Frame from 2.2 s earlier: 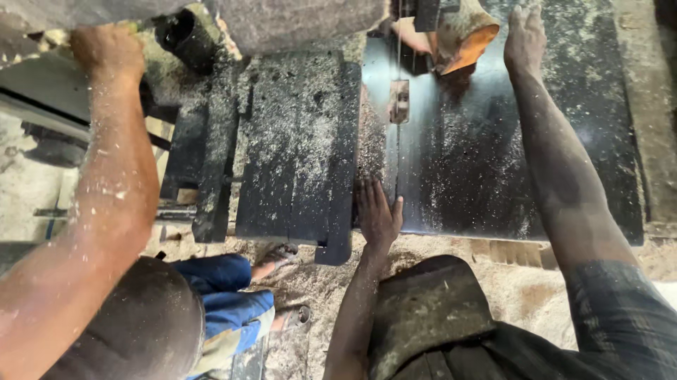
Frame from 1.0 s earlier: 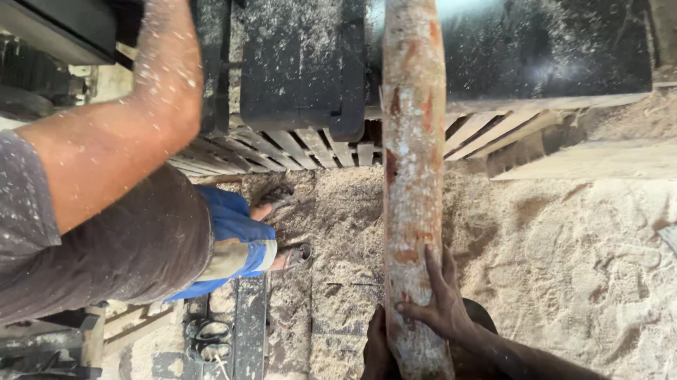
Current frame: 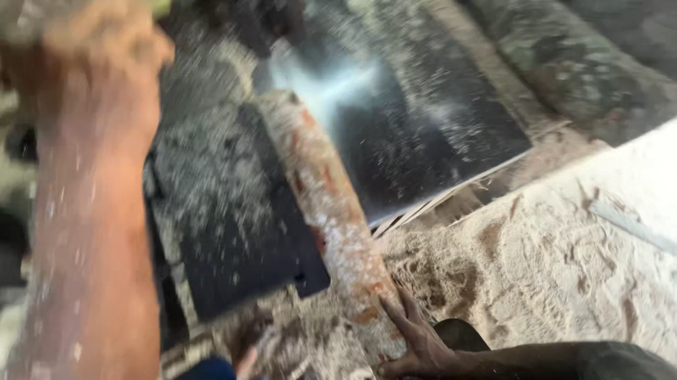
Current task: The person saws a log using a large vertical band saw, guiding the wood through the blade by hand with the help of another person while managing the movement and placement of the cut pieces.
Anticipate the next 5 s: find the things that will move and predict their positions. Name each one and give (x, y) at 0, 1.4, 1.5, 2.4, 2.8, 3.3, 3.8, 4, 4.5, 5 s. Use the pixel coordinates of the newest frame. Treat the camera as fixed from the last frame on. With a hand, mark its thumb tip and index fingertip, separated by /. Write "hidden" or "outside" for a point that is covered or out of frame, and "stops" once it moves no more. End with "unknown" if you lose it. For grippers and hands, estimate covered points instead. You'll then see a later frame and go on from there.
pale log with reddish patches: (336, 227) (316, 193) (316, 195) (309, 156) (327, 113) (360, 78) (402, 110) (402, 110) hidden hidden
slim grey-green log with orange patches: hidden (473, 109) (473, 109) (473, 109) (473, 109) (616, 140) (610, 206) (629, 330) outside outside
left hand: (289, 226)/(287, 209) (374, 357)/(337, 303) (373, 354)/(337, 303) (338, 269)/(323, 246) (330, 201)/(316, 189) (324, 161)/(311, 158) (490, 245)/(494, 239) (460, 331)/(456, 310) outside outside
right hand: (384, 374)/(384, 296) (407, 334)/(378, 249) (405, 328)/(380, 247) (377, 248)/(349, 179) (363, 179)/(371, 154) (632, 202)/(659, 209) (506, 271)/(517, 252) (502, 377)/(510, 325) outside outside

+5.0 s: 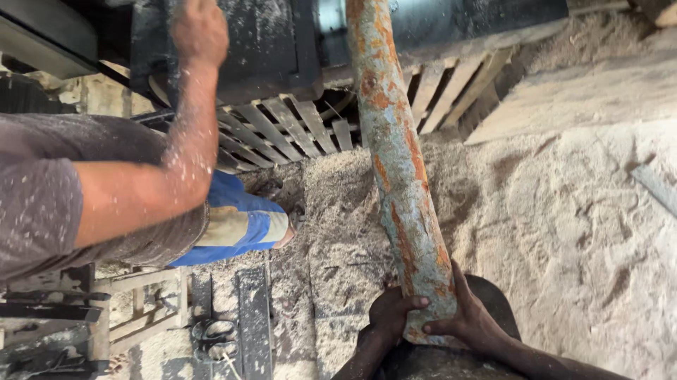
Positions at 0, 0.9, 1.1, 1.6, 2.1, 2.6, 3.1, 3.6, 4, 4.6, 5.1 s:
slim grey-green log with orange patches: (399, 169) (360, 75) (358, 55) (356, 9) outside outside outside outside outside outside outside
left hand: (420, 304)/(430, 294) (387, 231)/(400, 222) (383, 214)/(398, 208) (380, 162)/(388, 166) (369, 109)/(379, 116) (363, 76)/(374, 92) (367, 77)/(368, 85) (361, 29)/(362, 45) outside/(356, 14) outside (369, 64)/(371, 66)
right hand: (427, 333)/(459, 261) (390, 251)/(418, 189) (388, 233)/(415, 172) (379, 166)/(407, 118) (369, 110)/(402, 68) (368, 88)/(407, 68) (367, 87)/(400, 56) (362, 41)/(386, 5) (359, 3)/outside outside outside

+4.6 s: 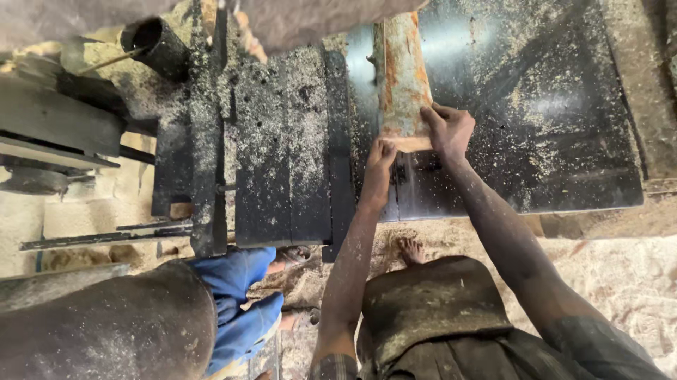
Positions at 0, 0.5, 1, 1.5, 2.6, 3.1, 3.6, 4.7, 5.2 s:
slim grey-green log with orange patches: (403, 79) (407, 44) (468, 52) (515, 143) outside (424, 353) (412, 312) (399, 234) (394, 203)
left hand: (393, 139)/(390, 132) (416, 259)/(415, 246) (428, 315)/(428, 306) (461, 288)/(440, 255) outside outside outside outside/(401, 336) (409, 345)/(393, 286)
right hand: (428, 106)/(435, 98) (445, 24)/(439, 47) (573, 124)/(567, 148) (511, 200)/(531, 159) outside outside outside (403, 361)/(442, 300) (395, 303)/(435, 249)

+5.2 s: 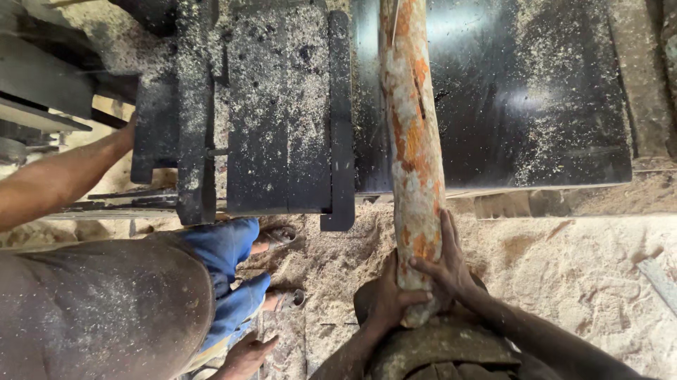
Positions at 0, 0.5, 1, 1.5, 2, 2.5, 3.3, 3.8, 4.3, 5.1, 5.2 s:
slim grey-green log with orange patches: (415, 158) (412, 117) (410, 87) (405, 51) (406, 42) (442, 73) (498, 121) (429, 313) (397, 293) (378, 198) (376, 184)
long black spacer board: (340, 121) (340, 121) (340, 121) (340, 121) (347, 132) (364, 190) (345, 101) stops
left hand: (429, 300)/(408, 246) (423, 227)/(404, 193) (414, 166)/(397, 144) (409, 178)/(374, 149) (367, 236)/(338, 223) (371, 294)/(359, 272) (429, 269)/(417, 249) outside (247, 341)/(264, 343) (240, 358)/(245, 333) (261, 343)/(256, 319)
right hand: (411, 263)/(449, 211) (406, 199)/(442, 150) (403, 134)/(436, 92) (423, 51)/(428, 39) (410, 149)/(418, 128) (363, 266)/(372, 214) (491, 145)/(529, 86) outside/(454, 351) outside/(427, 353) (366, 326)/(412, 267) (368, 307)/(408, 249)

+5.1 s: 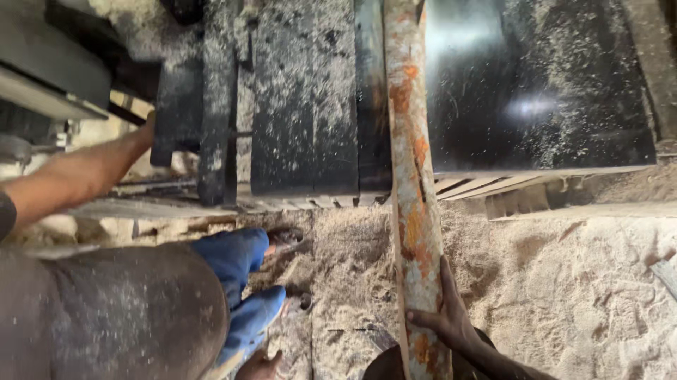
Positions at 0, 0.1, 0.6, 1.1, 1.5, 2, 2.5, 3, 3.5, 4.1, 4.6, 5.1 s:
slim grey-green log with orange patches: (413, 185) (412, 169) (425, 111) (430, 72) (445, 35) outside outside outside outside hidden hidden hidden
thick curved log with mottled bark: hidden hidden hidden hidden hidden outside outside (612, 70) (574, 122) (500, 247) (469, 276) (465, 260)
left hand: (264, 358)/(268, 333) (287, 342)/(280, 317) (431, 287)/(402, 247) (434, 225)/(400, 196) (437, 153)/(416, 144) (400, 84)/(386, 91) (622, 134)/(608, 112) (676, 116)/(614, 80) (560, 233)/(551, 212) (462, 340)/(489, 333) outside/(465, 374) (453, 379)/(465, 364)
right hand: (406, 312)/(448, 256) (408, 293)/(444, 236) (405, 199)/(444, 156) (403, 150)/(446, 111) (435, 105)/(446, 95) outside outside outside (644, 244)/(635, 222) outside/(589, 343) outside outside/(545, 362)

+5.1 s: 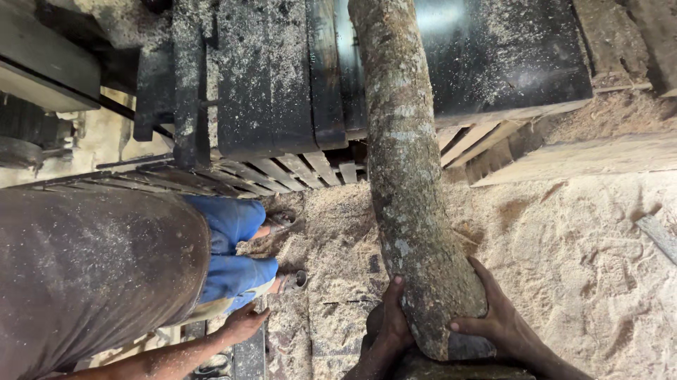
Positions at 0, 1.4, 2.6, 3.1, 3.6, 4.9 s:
thick curved log with mottled bark: (407, 179) (405, 138) (397, 74) (397, 47) (393, 25) outside
left hand: (394, 278)/(413, 274) (389, 234)/(410, 233) (384, 146)/(410, 155) (396, 109)/(387, 118) (391, 72)/(381, 84) (384, 49)/(379, 52)
right hand: (453, 327)/(473, 256) (439, 269)/(459, 206) (431, 178)/(450, 130) (428, 135)/(447, 92) (424, 90)/(439, 55) (410, 21)/outside

